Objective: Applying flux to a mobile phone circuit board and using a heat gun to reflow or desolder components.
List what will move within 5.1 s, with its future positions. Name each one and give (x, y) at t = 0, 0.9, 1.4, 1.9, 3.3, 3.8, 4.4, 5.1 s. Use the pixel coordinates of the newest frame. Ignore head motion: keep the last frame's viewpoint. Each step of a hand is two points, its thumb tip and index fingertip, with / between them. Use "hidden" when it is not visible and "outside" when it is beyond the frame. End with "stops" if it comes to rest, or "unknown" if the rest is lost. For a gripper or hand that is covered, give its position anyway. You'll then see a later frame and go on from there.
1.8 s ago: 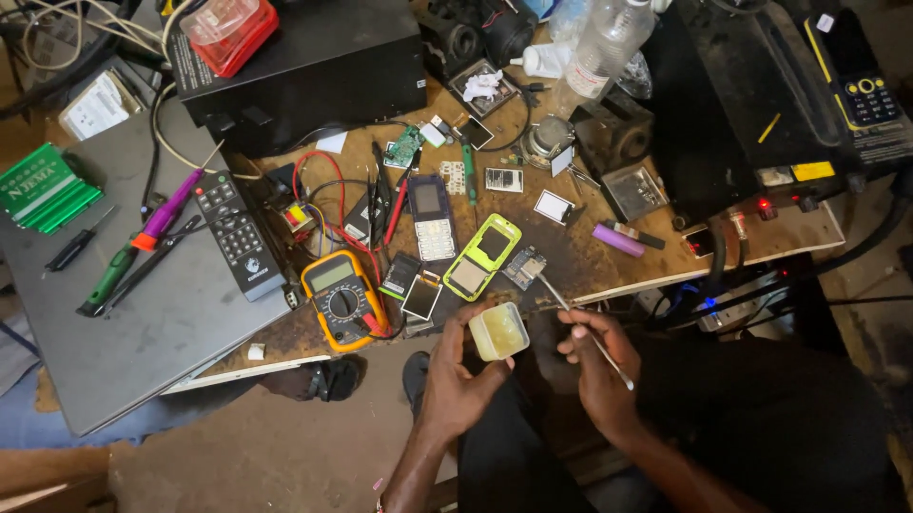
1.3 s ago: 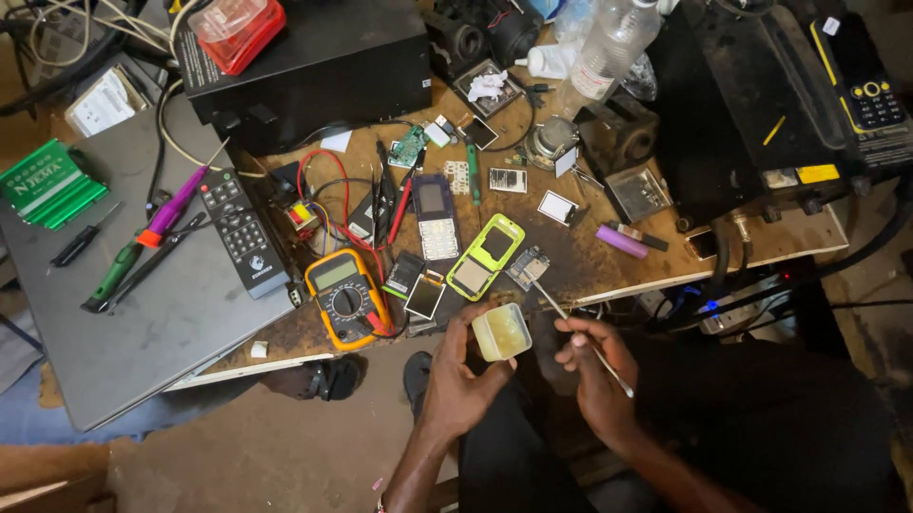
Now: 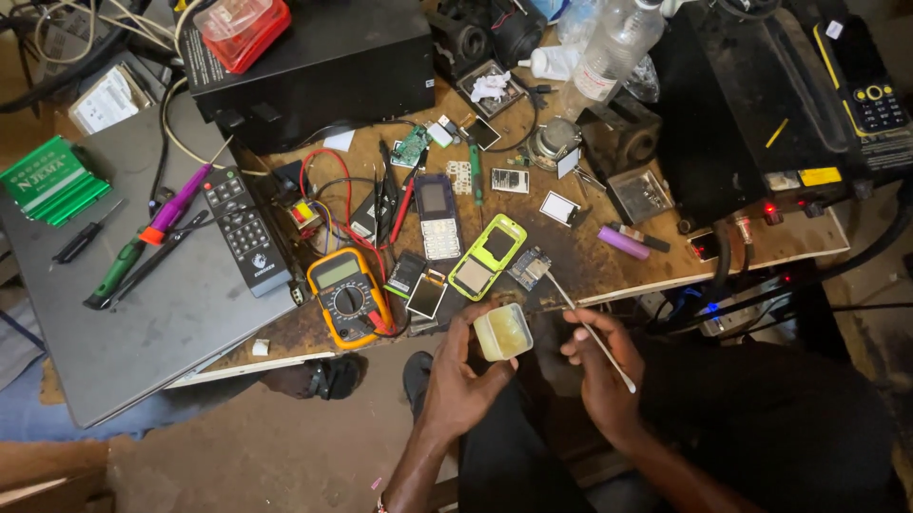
small square tub of yellow flux: (504, 332) (503, 331) (503, 332) (504, 333) (500, 336) (485, 329) (496, 334) (495, 334)
thin metal spatula: (589, 331) (569, 343) (575, 340) (568, 339) (601, 338) (617, 325) (597, 337) (594, 332)
left hand: (512, 358)/(494, 306) (512, 358)/(494, 306) (512, 359)/(494, 308) (513, 359)/(495, 307) (500, 367)/(489, 311) (486, 364)/(467, 308) (497, 364)/(486, 310) (498, 364)/(485, 312)
right hand: (583, 332)/(575, 317) (560, 346)/(550, 329) (564, 346)/(559, 331) (559, 346)/(549, 325) (603, 337)/(586, 335) (615, 324)/(604, 319) (587, 343)/(591, 326) (592, 323)/(583, 319)

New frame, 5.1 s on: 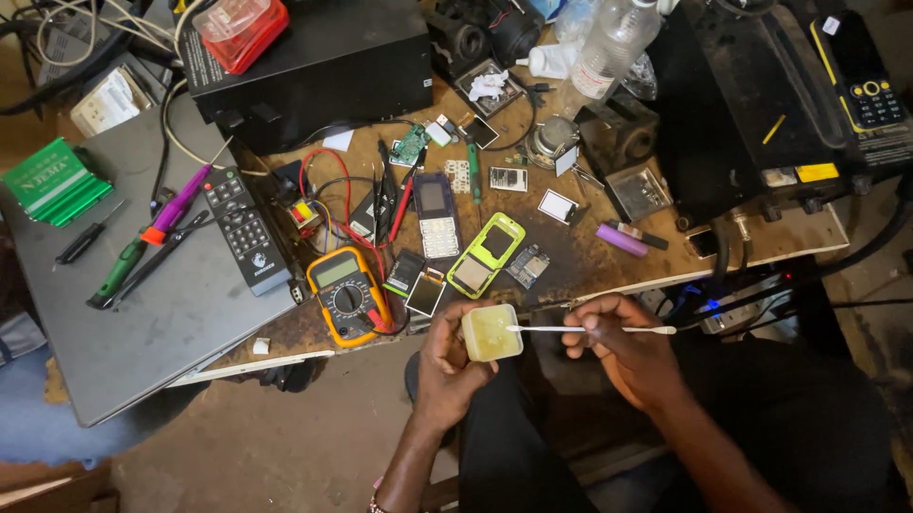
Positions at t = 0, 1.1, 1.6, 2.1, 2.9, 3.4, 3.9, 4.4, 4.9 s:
small square tub of yellow flux: (492, 332) (487, 330) (478, 325) (479, 329) (481, 331) (478, 327) (485, 327) (481, 323) (514, 336)
thin metal spatula: (591, 329) (589, 329) (595, 327) (593, 332) (593, 332) (601, 305) (625, 289) (600, 285) (567, 237)
left hand: (495, 362)/(482, 310) (492, 362)/(473, 307) (477, 360)/(462, 304) (481, 362)/(465, 304) (480, 366)/(468, 307) (477, 361)/(463, 303) (487, 358)/(471, 304) (480, 355)/(465, 301) (519, 365)/(500, 312)
right hand: (589, 320)/(580, 317) (592, 319)/(584, 318) (598, 331)/(598, 317) (591, 337)/(592, 322) (590, 339)/(595, 324) (601, 312)/(597, 298) (613, 295)/(609, 281) (580, 309)/(580, 283) (550, 246)/(526, 227)

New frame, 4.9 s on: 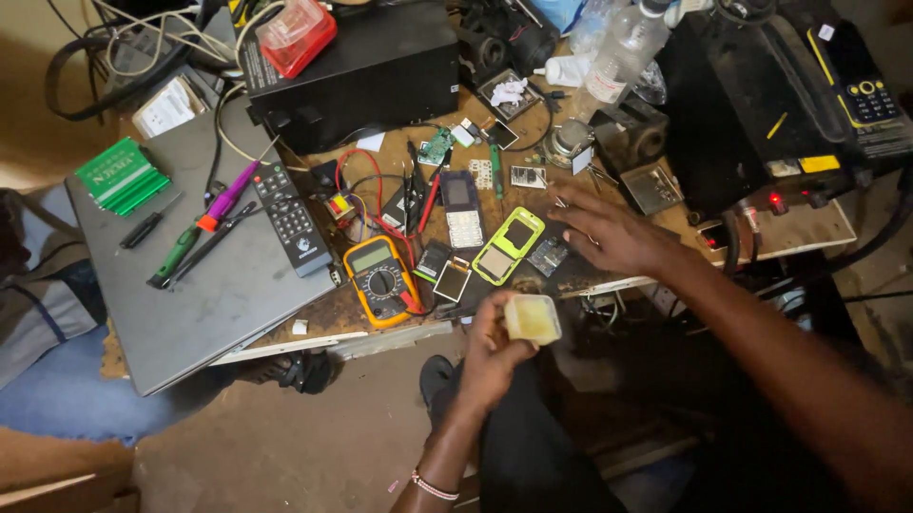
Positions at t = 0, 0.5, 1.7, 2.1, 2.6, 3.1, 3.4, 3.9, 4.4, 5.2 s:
small square tub of yellow flux: (532, 319) (531, 317) (560, 340) hidden hidden hidden hidden hidden hidden hidden
thin metal spatula: (582, 225) (560, 200) (554, 184) stops
left hand: (538, 347)/(519, 298) (535, 347)/(519, 297) (506, 316)/(509, 300) (514, 317)/(515, 302) (520, 326)/(522, 309) (527, 334)/(534, 322) (523, 326)/(528, 314) (521, 326)/(525, 316) stops
right hand: (566, 231)/(545, 214) (567, 237)/(565, 212) (556, 361)/(569, 339) (530, 290)/(536, 282) (571, 339)/(574, 324) (837, 193)/(847, 179) (835, 197)/(844, 177) (853, 199)/(861, 184) (897, 175)/(866, 179) outside

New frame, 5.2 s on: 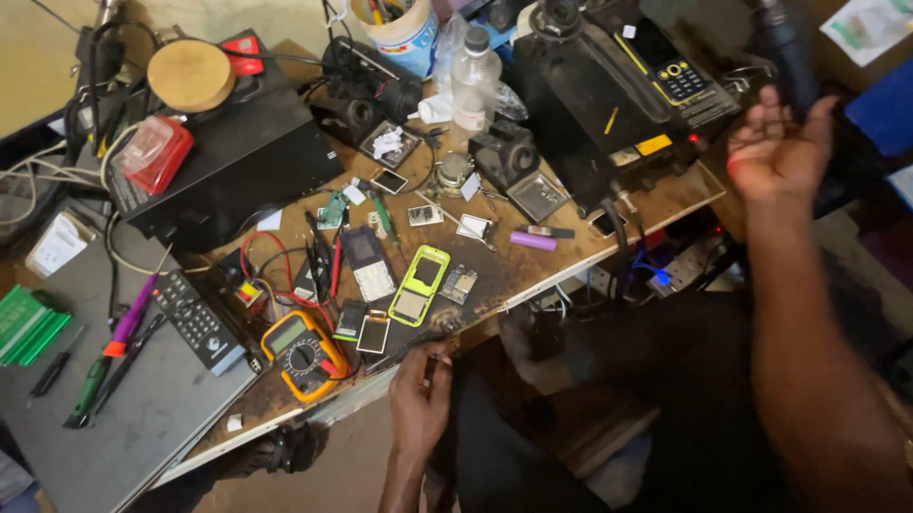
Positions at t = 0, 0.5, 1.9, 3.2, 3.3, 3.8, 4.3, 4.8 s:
black heat gun with hose: (786, 54) (617, 131) (475, 215) (458, 231) (474, 223) (469, 213) (459, 222) (464, 223)
left hand: (441, 362)/(447, 350) (440, 359)/(445, 348) (441, 368)/(447, 354) (462, 375)/(459, 358) (469, 377)/(466, 362) (448, 373)/(452, 359) (462, 376)/(456, 351) (460, 377)/(454, 352)
right hand: (830, 95)/(791, 113) (693, 124)/(681, 101) (454, 211)/(469, 188) (436, 237)/(448, 209) (456, 230)/(464, 203) (448, 212)/(457, 177) (432, 213)/(453, 195) (441, 218)/(455, 194)

